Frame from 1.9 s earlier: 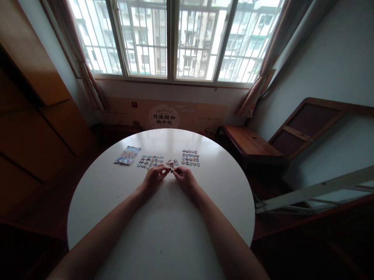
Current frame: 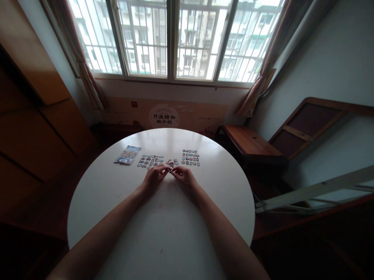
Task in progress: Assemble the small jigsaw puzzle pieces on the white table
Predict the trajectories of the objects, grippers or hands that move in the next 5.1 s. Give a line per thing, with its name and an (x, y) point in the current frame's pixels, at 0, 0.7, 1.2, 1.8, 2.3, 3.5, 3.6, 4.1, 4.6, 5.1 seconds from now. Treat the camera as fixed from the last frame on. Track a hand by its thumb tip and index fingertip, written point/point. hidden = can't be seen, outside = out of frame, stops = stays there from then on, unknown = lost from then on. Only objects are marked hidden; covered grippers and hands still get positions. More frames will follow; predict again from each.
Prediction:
small jigsaw puzzle piece: (171, 171) (171, 172) (171, 172) (171, 173) (171, 172) (154, 169) (154, 169) (155, 169) hidden hidden
left hand: (169, 171)/(172, 169) (169, 172)/(172, 170) (169, 172)/(172, 170) (167, 173)/(172, 170) (171, 175)/(173, 171) (154, 171)/(155, 170) (154, 171)/(155, 170) (155, 169)/(156, 169) (162, 168)/(164, 166) (170, 176)/(173, 174)

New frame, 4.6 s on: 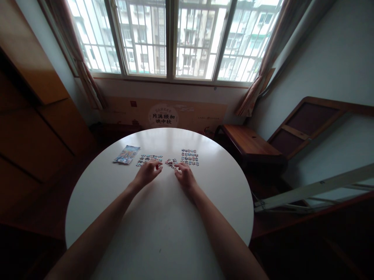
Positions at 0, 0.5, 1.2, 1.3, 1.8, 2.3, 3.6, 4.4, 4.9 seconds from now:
left hand: (161, 168)/(163, 166) (169, 176)/(172, 174) (169, 173)/(171, 169) (169, 173)/(172, 168) (171, 173)/(171, 169) stops

